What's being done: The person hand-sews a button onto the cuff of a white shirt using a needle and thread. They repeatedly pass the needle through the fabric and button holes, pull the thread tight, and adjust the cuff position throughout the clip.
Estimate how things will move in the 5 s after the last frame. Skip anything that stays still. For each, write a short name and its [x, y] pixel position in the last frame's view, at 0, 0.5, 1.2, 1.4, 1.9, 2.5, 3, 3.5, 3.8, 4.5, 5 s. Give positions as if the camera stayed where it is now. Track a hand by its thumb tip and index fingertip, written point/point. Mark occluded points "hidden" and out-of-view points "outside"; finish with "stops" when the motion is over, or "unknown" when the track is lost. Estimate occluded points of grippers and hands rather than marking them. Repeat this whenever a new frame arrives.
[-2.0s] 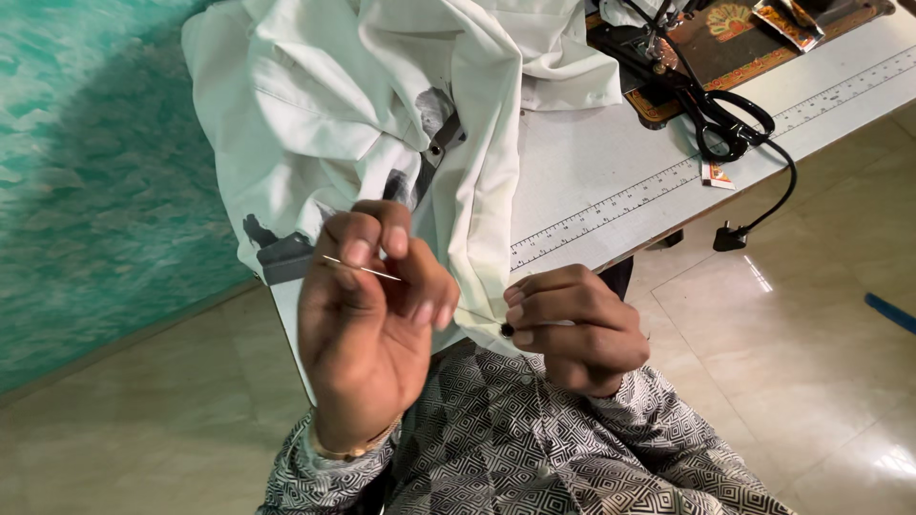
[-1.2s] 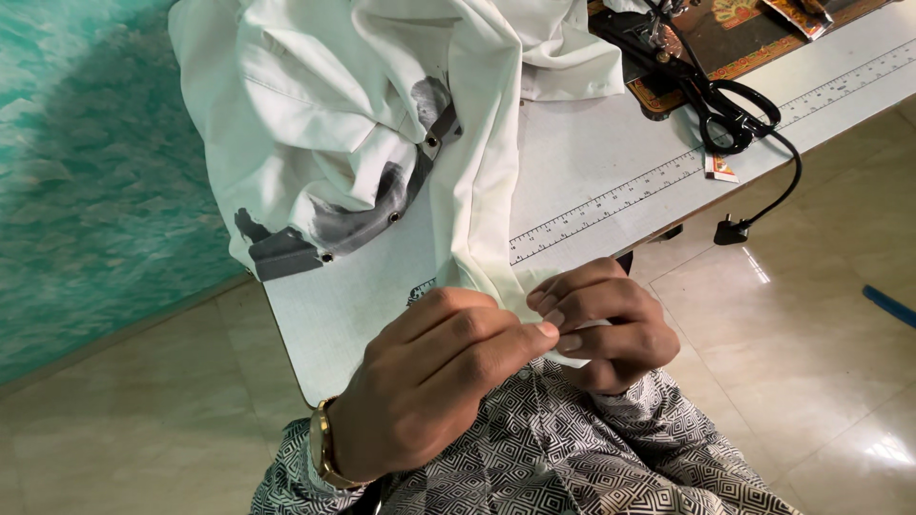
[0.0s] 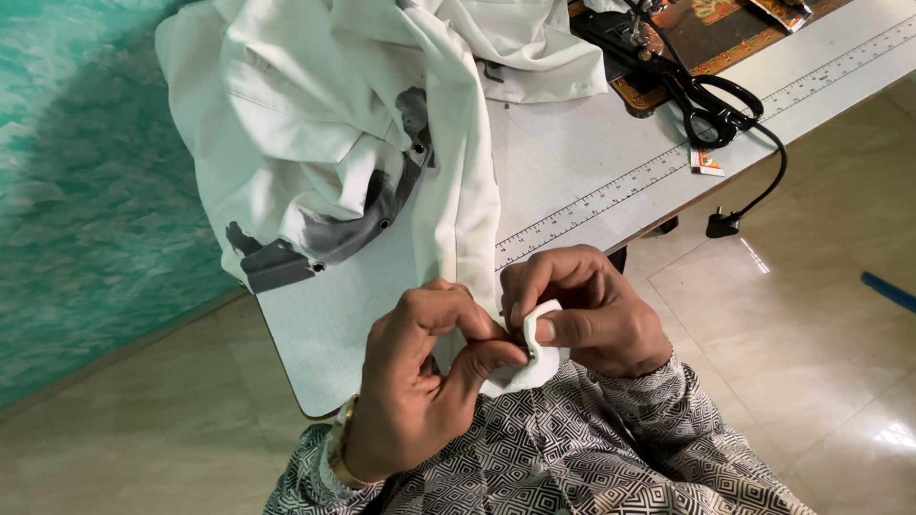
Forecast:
sewing needle with thread: [524, 351] [518, 332] [510, 310] [508, 304] [502, 287] [497, 285] hidden hidden hidden hidden hidden
small black button: hidden hidden hidden hidden hidden hidden hidden [534, 349] [545, 369] [544, 352] [546, 358]
left hand: [518, 349]/[478, 321] [490, 326]/[483, 295] [500, 321]/[515, 307] [529, 442]/[536, 442] [504, 306]/[487, 282] [500, 303]/[473, 286] [494, 313]/[480, 293] [493, 328]/[491, 335] [512, 349]/[499, 362] [511, 349]/[484, 346] [481, 334]/[473, 346]
right hand: [540, 333]/[531, 322] [542, 319]/[536, 308] [518, 290]/[521, 274] [521, 263]/[527, 251] [525, 264]/[528, 258] [523, 279]/[526, 258] [529, 313]/[530, 301] [519, 373]/[553, 351] [517, 377]/[561, 371] [534, 379]/[564, 357] [537, 390]/[563, 364]

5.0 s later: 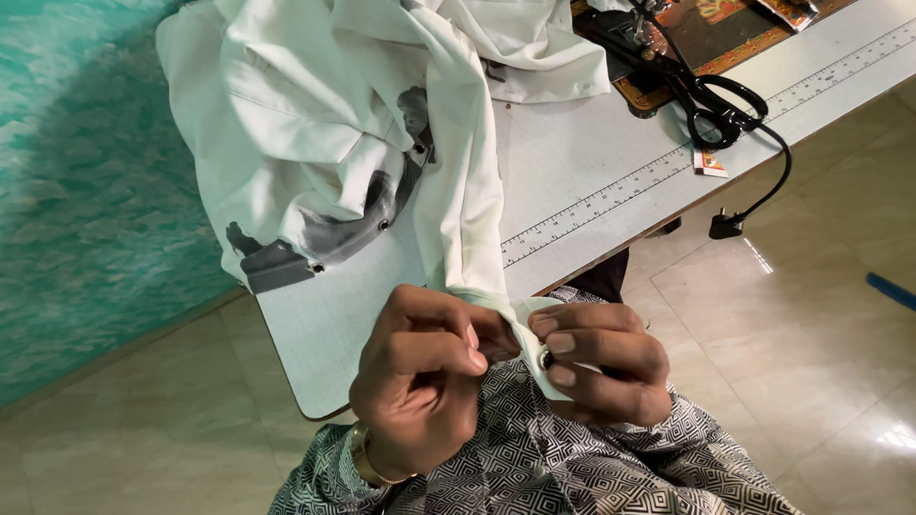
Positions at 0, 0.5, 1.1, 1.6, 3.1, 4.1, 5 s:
small black button: [547, 359] [533, 345] [511, 340] [492, 341] [534, 351] hidden hidden
left hand: [482, 334]/[473, 346] [503, 339]/[442, 334] [504, 343]/[493, 329] [448, 305]/[452, 300] [491, 352]/[502, 346] [504, 347]/[502, 329] [519, 349]/[495, 289]
right hand: [537, 391]/[564, 365] [530, 372]/[550, 352] [553, 334]/[547, 324] [542, 337]/[529, 327] [559, 371]/[558, 346] [549, 333]/[558, 311] [546, 378]/[533, 336]

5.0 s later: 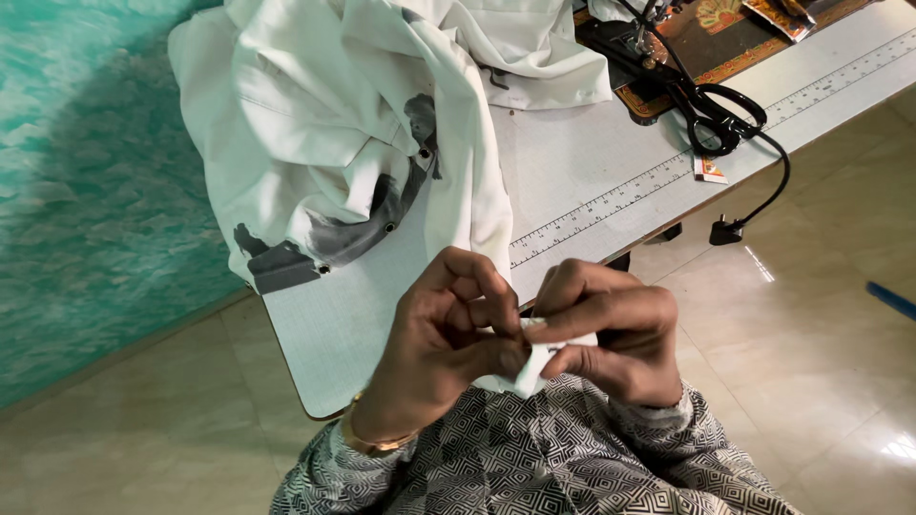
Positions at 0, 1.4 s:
left hand: [520, 347]/[497, 287] [445, 361]/[446, 368]
right hand: [548, 374]/[535, 333] [517, 321]/[518, 281]

